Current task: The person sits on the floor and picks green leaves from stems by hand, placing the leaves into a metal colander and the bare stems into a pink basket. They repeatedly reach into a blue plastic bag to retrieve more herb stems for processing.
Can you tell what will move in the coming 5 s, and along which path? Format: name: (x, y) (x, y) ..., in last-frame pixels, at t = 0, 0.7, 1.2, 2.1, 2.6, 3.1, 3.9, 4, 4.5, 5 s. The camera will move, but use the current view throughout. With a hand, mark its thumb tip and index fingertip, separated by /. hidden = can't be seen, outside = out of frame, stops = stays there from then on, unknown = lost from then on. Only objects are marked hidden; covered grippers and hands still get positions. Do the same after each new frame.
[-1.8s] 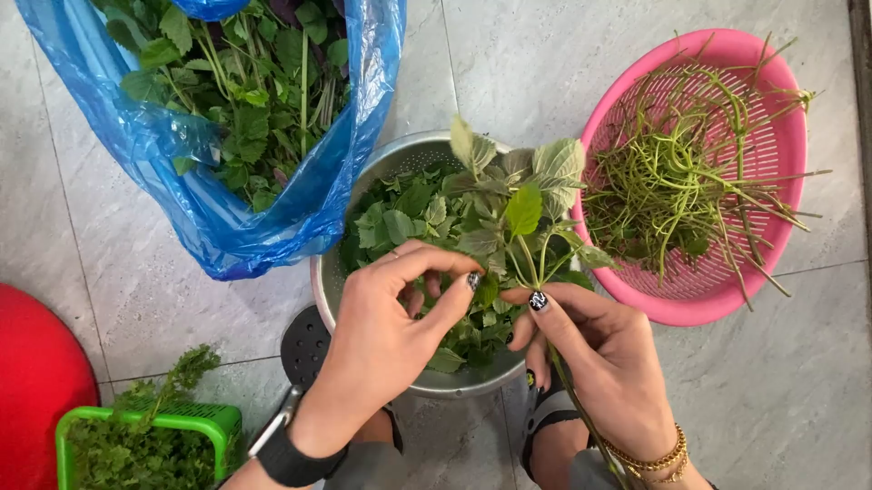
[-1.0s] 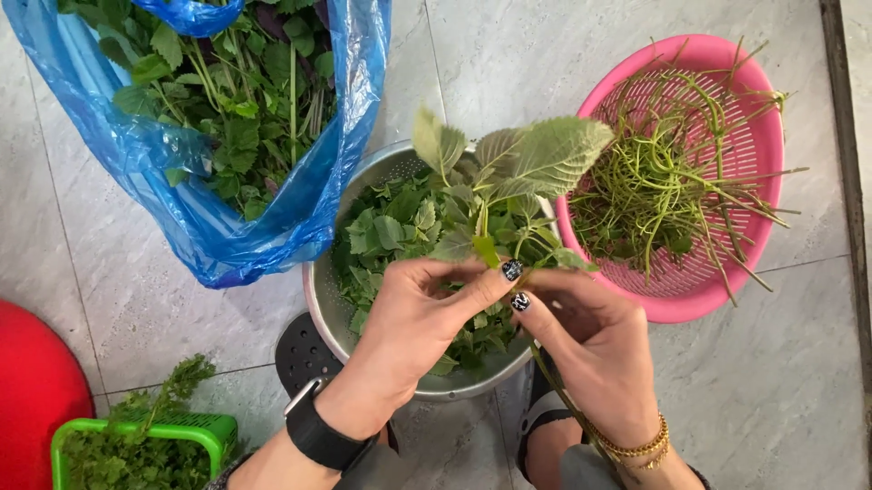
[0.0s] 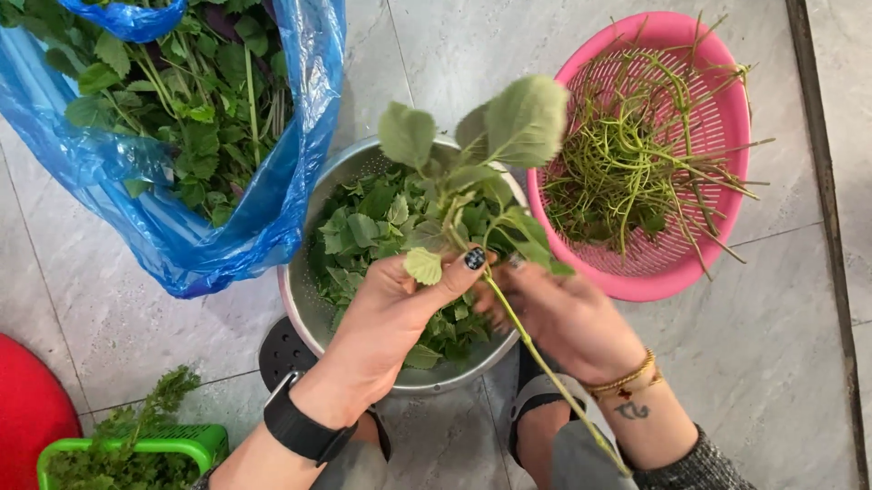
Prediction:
long green herb stem: (482, 269) (460, 253) (453, 266) (449, 277) (465, 283) (488, 289) (492, 297) (499, 299) (588, 261) (606, 260)
left hand: (476, 264)/(489, 285) (435, 244)/(433, 202) (444, 263)/(455, 249) (442, 272)/(450, 258) (463, 286)/(466, 263) (474, 286)/(481, 282) (491, 297)/(486, 272) (498, 302)/(486, 285) (472, 284)/(466, 273) (512, 299)/(514, 290)
right hand: (508, 273)/(483, 286) (556, 268)/(544, 264) (578, 276)/(572, 272) (566, 316)/(557, 310) (508, 295)/(497, 280) (499, 285)/(494, 278) (523, 295)/(512, 281) (518, 298)/(507, 283) (595, 267)/(587, 254) (607, 273)/(616, 279)

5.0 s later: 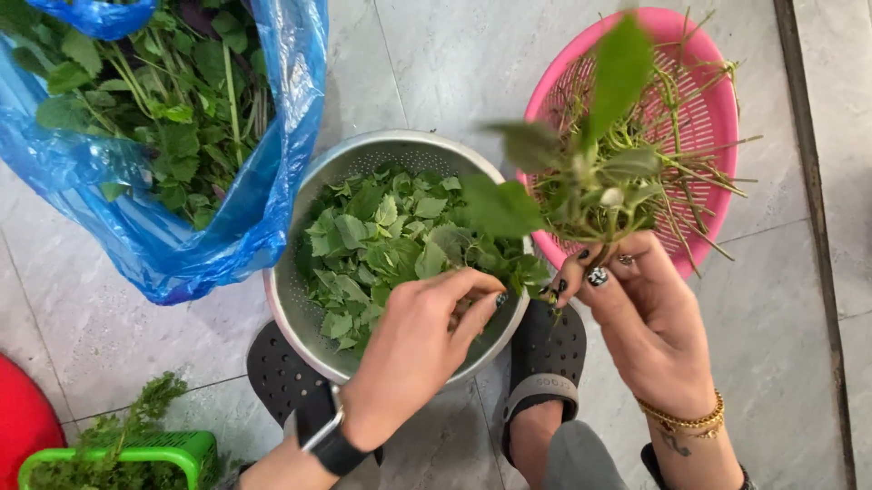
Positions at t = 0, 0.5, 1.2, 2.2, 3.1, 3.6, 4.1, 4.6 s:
long green herb stem: (594, 261) (488, 289) (450, 297) (452, 302) (439, 305) (467, 284) (457, 292) (455, 294)
left hand: (500, 302)/(502, 292) (443, 299)/(437, 288) (396, 305)/(393, 298) (369, 333)/(355, 311) (380, 300)/(386, 284) (393, 320)/(390, 284) (399, 308)/(398, 299) (395, 298)/(381, 269)
right hand: (596, 275)/(605, 281) (497, 296)/(490, 287) (464, 303)/(461, 299) (456, 314)/(452, 301) (443, 312)/(441, 308) (474, 285)/(469, 277) (466, 296)/(458, 281) (470, 296)/(456, 282)

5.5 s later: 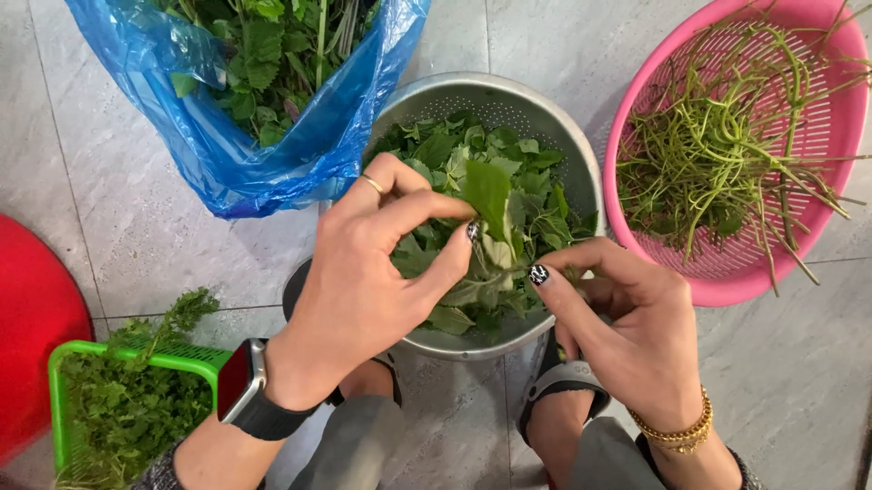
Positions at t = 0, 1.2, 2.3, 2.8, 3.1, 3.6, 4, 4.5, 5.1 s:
long green herb stem: (540, 272) (530, 288) (536, 286) (529, 288) (538, 282) (534, 285) (525, 289) (538, 283) (537, 282)
left hand: (467, 230)/(468, 218) (487, 294)/(493, 273) (475, 246)/(498, 226) (494, 264)/(493, 265) (473, 257)/(456, 273) (489, 282)/(484, 276) (480, 282)/(479, 278) (484, 290)/(479, 267) (474, 262)/(476, 229)
right hand: (539, 278)/(539, 279) (533, 293)/(539, 309) (538, 294)/(549, 306) (533, 296)/(545, 313) (540, 282)/(554, 310) (535, 283)/(547, 315) (522, 294)/(538, 318) (537, 283)/(556, 313) (537, 284)/(556, 315)

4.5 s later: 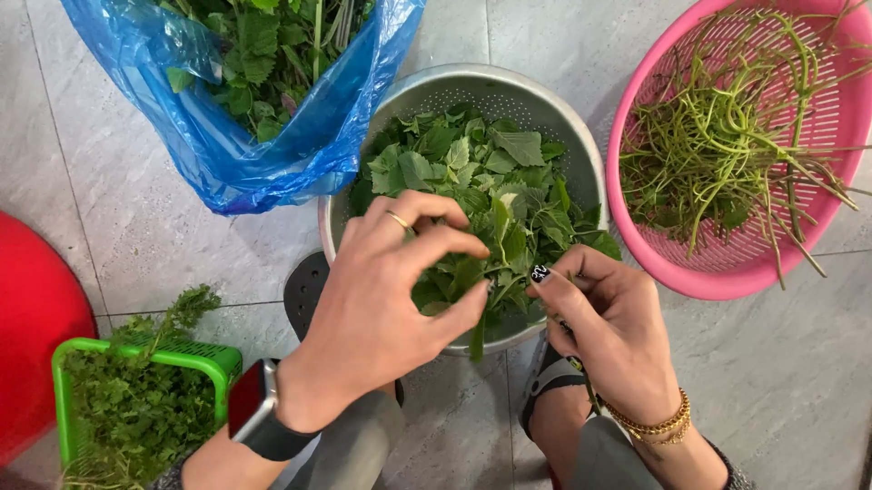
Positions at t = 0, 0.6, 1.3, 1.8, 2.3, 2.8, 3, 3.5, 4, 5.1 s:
long green herb stem: (540, 278) (539, 277) (545, 274) (565, 271) (770, 218) stops
tiny herb sprig: hidden hidden hidden hidden hidden (543, 238) (542, 234) (543, 269) (510, 285) (518, 277)
left hand: (484, 286)/(479, 262) (473, 257)/(476, 224) (467, 248)/(474, 224) (478, 260)/(490, 256) (416, 237)/(422, 206) (455, 253)/(464, 234) (454, 255)/(462, 236) (513, 291)/(528, 259) (493, 286)/(492, 267) (495, 262)/(501, 258)
right hand: (538, 278)/(557, 309) (539, 279)/(558, 311) (548, 274)/(558, 304) (560, 276)/(571, 295) (805, 164)/(868, 126) (529, 235)/(544, 232) (535, 227)/(540, 224) (565, 280)/(557, 262) (552, 297)/(549, 275) (542, 284)/(538, 278)

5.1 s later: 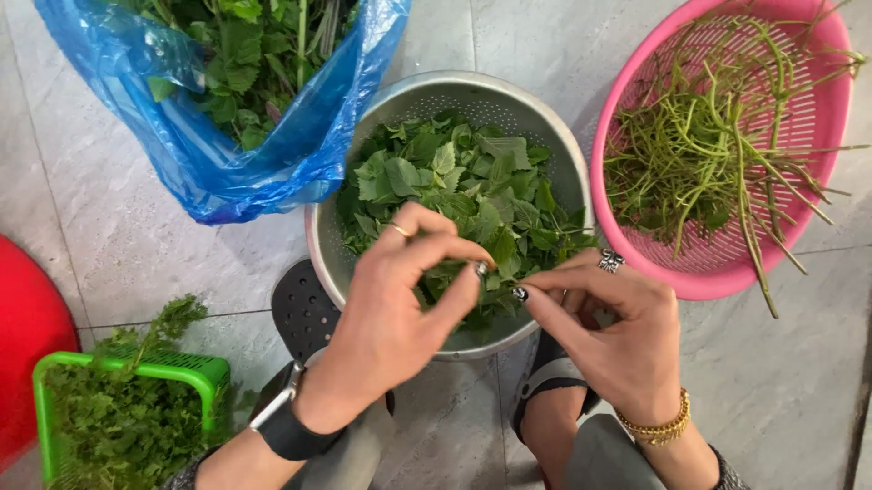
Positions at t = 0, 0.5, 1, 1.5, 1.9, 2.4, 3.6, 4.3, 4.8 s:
small leafy herb sprig: (559, 238) (559, 238) (561, 230) (551, 239) (545, 248) (537, 248) (536, 238) (537, 237) (530, 237)
left hand: (480, 271)/(487, 267) (425, 247)/(438, 227) (450, 255)/(437, 275) (493, 274)/(491, 263) (526, 296)/(526, 249) (523, 284)/(509, 292) (514, 284)/(513, 264) (538, 305)/(509, 309) (497, 273)/(497, 264)
right hand: (529, 291)/(525, 285) (622, 245)/(614, 234) (576, 243)/(576, 229) (567, 279)/(575, 265) (551, 293)/(550, 291) (543, 301)/(555, 308) (534, 294)/(542, 297) (543, 292)/(549, 290) (537, 295)/(543, 293)

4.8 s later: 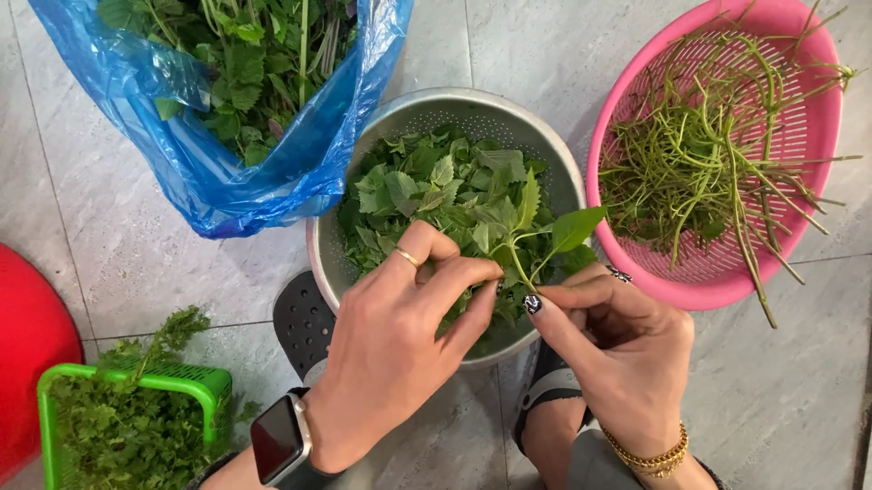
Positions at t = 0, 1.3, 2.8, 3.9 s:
small leafy herb sprig: (523, 248) (511, 259) (507, 269) (513, 277)
left hand: (491, 283)/(491, 275) (490, 291)/(490, 269) (467, 265)/(474, 256) (483, 278)/(489, 268)
right hand: (532, 304)/(537, 303) (542, 297)/(541, 301) (532, 301)/(534, 315) (518, 313)/(524, 270)

